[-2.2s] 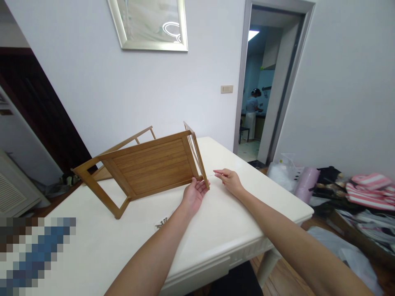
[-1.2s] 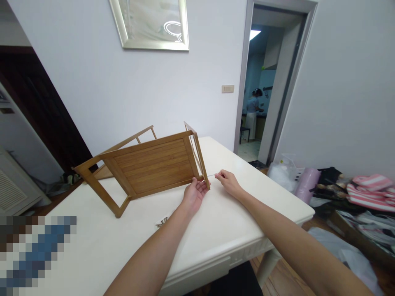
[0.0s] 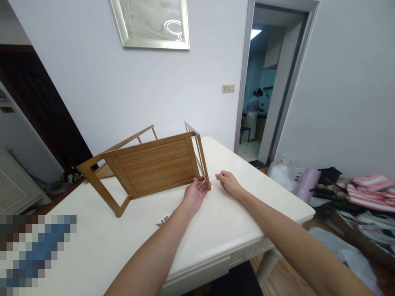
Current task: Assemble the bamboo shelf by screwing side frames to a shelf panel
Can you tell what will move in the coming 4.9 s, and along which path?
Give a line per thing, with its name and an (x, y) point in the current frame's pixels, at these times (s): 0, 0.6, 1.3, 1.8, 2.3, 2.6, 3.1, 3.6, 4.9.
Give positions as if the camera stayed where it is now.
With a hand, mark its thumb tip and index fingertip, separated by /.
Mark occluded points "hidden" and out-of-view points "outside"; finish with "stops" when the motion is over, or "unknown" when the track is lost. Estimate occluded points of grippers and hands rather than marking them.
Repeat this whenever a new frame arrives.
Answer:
bamboo shelf panel with side frames: (154, 166) (155, 167) (154, 167) (154, 167) (155, 166) (155, 167) (156, 168) (157, 168) (164, 168)
left hand: (196, 177)/(202, 179) (197, 178)/(202, 179) (200, 179)/(204, 179) (199, 179)/(203, 179) (198, 179)/(203, 179) (199, 179)/(203, 179) (198, 179)/(203, 180) (202, 182)/(205, 180) (213, 189)/(214, 184)
right hand: (216, 173)/(220, 179) (216, 176)/(219, 180) (216, 176)/(219, 180) (216, 176)/(219, 180) (216, 176)/(219, 180) (215, 176)/(220, 180) (217, 177)/(216, 180) (223, 176)/(220, 175) (210, 179)/(213, 182)

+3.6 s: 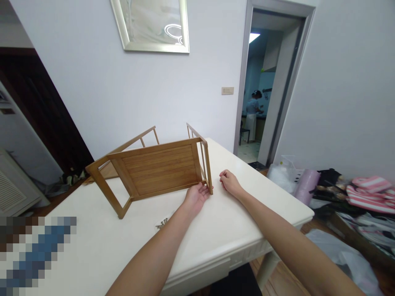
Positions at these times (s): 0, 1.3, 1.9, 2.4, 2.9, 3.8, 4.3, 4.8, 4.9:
bamboo shelf panel with side frames: (157, 169) (164, 169) (166, 170) (177, 166) (196, 163) (200, 164) stops
left hand: (202, 183)/(205, 181) (214, 191)/(215, 186) (209, 180)/(209, 176) (132, 192)/(126, 188) (168, 198)/(165, 200) (153, 186)/(161, 192) (163, 193)/(165, 193) (165, 191)/(169, 190) (165, 190)/(169, 189)
right hand: (223, 177)/(220, 176) (211, 181)/(213, 184) (210, 180)/(212, 182) (219, 173)/(221, 175) (234, 168)/(235, 172) (218, 181)/(218, 187) (167, 183)/(166, 190) (165, 185)/(167, 189) (164, 186)/(166, 190)

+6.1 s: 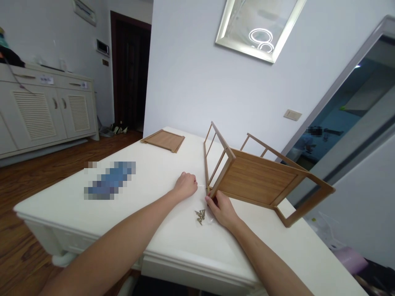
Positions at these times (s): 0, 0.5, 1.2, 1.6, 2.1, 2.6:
left hand: (195, 183)/(196, 186) (198, 184)/(199, 184) (202, 187)/(203, 185) (203, 188)/(204, 185) (200, 184)/(201, 185) (195, 181)/(194, 184)
right hand: (207, 197)/(210, 198) (210, 194)/(210, 198) (214, 198)/(215, 193) (227, 199)/(223, 190) (226, 199)/(224, 190) (223, 200)/(222, 190)

